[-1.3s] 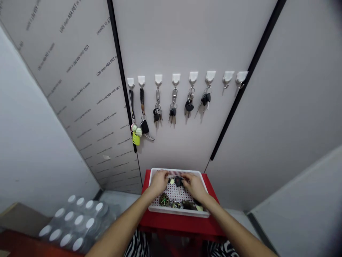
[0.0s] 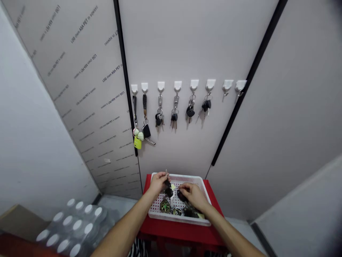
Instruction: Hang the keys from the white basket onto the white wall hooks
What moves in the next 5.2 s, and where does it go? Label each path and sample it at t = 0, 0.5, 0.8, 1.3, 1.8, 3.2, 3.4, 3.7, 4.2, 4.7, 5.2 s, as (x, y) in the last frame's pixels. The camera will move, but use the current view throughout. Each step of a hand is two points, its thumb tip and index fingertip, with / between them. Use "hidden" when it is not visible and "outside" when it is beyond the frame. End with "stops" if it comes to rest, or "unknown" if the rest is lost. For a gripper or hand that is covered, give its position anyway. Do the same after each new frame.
bunch of black-headed keys: (168, 188) (169, 185) (177, 188) (182, 184) (192, 175) (222, 104) stops
keys with large black fob: (182, 196) (182, 196) (182, 196) (182, 196) (182, 196) (182, 196) (182, 196) (182, 196) (183, 196) (189, 183) (214, 158)
left hand: (169, 176)/(169, 175) (170, 171)/(169, 172) (174, 175)/(175, 175) (177, 182)/(181, 180) (176, 178)/(181, 175) (199, 143)/(201, 139) (177, 179)/(180, 176) (176, 194)/(179, 192) (178, 195)/(179, 192) (188, 179)/(191, 179) (206, 161)/(208, 157)
right hand: (181, 190)/(177, 190) (174, 187)/(172, 189) (180, 183)/(180, 186) (184, 180)/(182, 179) (195, 172)/(189, 167) (229, 119)/(225, 117) (195, 183)/(190, 182) (186, 196)/(181, 191) (185, 188)/(184, 192) (190, 174)/(190, 178) (214, 151)/(213, 153)

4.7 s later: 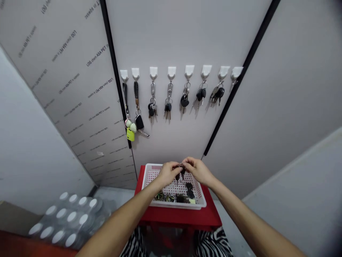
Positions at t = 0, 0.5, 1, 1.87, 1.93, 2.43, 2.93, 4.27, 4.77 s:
keys with large black fob: (181, 172) (202, 149) (236, 92) (227, 97) (227, 97) (227, 97) (227, 97) (227, 97) (229, 93)
left hand: (181, 169)/(184, 168) (199, 150)/(201, 147) (235, 121)/(233, 116) (176, 176)/(177, 174) (174, 179)/(175, 177) unknown
right hand: (183, 164)/(183, 168) (207, 141)/(206, 143) (246, 78)/(246, 80) (183, 170)/(179, 174) (179, 176)/(175, 179) unknown

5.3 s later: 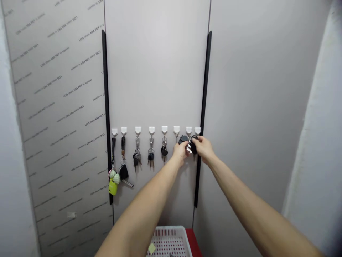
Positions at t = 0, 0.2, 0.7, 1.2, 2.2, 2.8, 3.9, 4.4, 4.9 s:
lanyard keychain with green tag and charms: (113, 178) (113, 178) (113, 178) (113, 178) (113, 178) (113, 178) (113, 178) (114, 162) (103, 167)
black fob with braided strap: (123, 169) (123, 169) (123, 169) (123, 169) (123, 169) (123, 169) (123, 169) (122, 169) (113, 154)
black keys on silver clip: (137, 157) (137, 157) (137, 157) (137, 157) (137, 157) (137, 157) (137, 157) (136, 157) (137, 138)
dark keys on silver clip: (151, 155) (151, 155) (151, 155) (151, 155) (151, 155) (151, 151) (152, 248) hidden hidden
round black keys on ring: (164, 151) (164, 151) (164, 151) (164, 151) (164, 151) (161, 147) (159, 248) hidden hidden
small bunch of black keys: (183, 140) (180, 135) (179, 124) (176, 127) outside hidden hidden hidden hidden
bunch of black-headed keys: (190, 146) (188, 149) (188, 135) (177, 189) (170, 254) hidden hidden hidden hidden
keys with large black fob: (192, 146) (190, 146) (190, 137) (181, 190) (173, 256) hidden hidden hidden hidden
left hand: (188, 142)/(189, 142) (185, 139)/(185, 139) (183, 127)/(185, 128) (178, 130)/(177, 133) outside (153, 156)/(148, 150) outside/(154, 249) (122, 163)/(115, 159) (116, 143)/(113, 145)

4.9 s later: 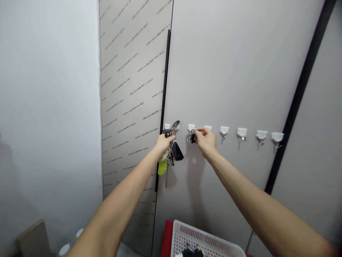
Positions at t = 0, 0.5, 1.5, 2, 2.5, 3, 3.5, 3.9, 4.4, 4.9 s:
lanyard keychain with green tag and charms: (164, 158) (173, 191) (197, 249) (204, 255) (204, 255) (203, 254) (195, 245) (196, 239) (203, 246) (190, 243)
black fob with braided strap: (177, 148) (188, 185) outside outside outside hidden hidden hidden hidden hidden
black keys on silver clip: (192, 136) (198, 169) hidden hidden hidden hidden hidden hidden hidden hidden
left hand: (176, 138)/(174, 141) (192, 167)/(193, 170) outside (204, 163)/(211, 190) (202, 178)/(209, 206) outside (194, 227)/(196, 230) (192, 221)/(193, 221) (203, 241)/(204, 234) (197, 220)/(198, 227)
right hand: (195, 131)/(193, 131) (195, 163)/(196, 164) outside (240, 170)/(238, 195) (230, 182)/(230, 208) (213, 252)/outside (207, 252)/(201, 244) (209, 253)/(210, 254) (208, 226)/(211, 233) (197, 206)/(194, 210)

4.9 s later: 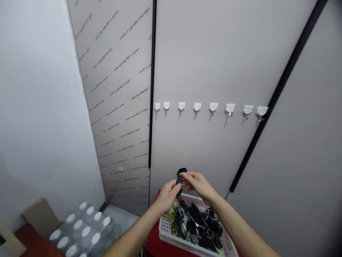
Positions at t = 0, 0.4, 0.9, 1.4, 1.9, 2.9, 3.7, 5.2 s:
lanyard keychain with green tag and charms: (176, 202) (173, 196) (168, 180) (155, 147) (156, 150) (152, 146) stops
black fob with braided strap: hidden hidden hidden hidden hidden (196, 215) (195, 211) (185, 192)
left hand: (182, 185)/(183, 190) (178, 177)/(180, 180) (168, 154)/(170, 159) (150, 122)/(152, 125) (154, 125)/(157, 128) (178, 206)/(183, 204) (178, 209)/(183, 209) (185, 185)/(191, 191)
right hand: (182, 175)/(181, 178) (179, 166)/(180, 161) (174, 148)/(177, 150) (154, 113)/(157, 110) (156, 117)/(156, 117) (195, 215)/(194, 213) (200, 209)/(204, 221) (189, 173)/(189, 172)

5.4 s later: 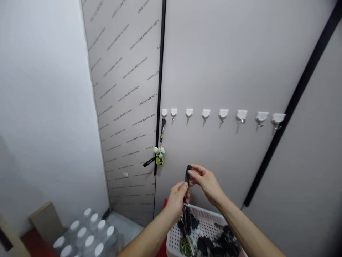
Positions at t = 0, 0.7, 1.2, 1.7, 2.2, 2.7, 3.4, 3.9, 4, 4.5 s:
black fob with braided strap: (186, 206) (171, 135) (170, 137) (170, 147) stops
black keys on silver clip: hidden hidden hidden (192, 220) (190, 223) (192, 221) (192, 219) (193, 207) (189, 194) (186, 134)
left hand: (187, 182)/(191, 187) (174, 125)/(176, 130) (171, 142)/(170, 139) (184, 216)/(189, 213) (183, 218)/(188, 221) (188, 215)/(190, 213) (193, 220)/(190, 217) (193, 205)/(192, 204) (190, 190)/(190, 193) (188, 134)/(188, 136)
right hand: (188, 171)/(188, 168) (172, 121)/(173, 122) (176, 141)/(176, 140) (199, 220)/(196, 216) (198, 224)/(192, 218) (191, 225)/(185, 217) (198, 213)/(196, 206) (192, 193)/(189, 192) (190, 179)/(187, 178) (188, 121)/(187, 123)

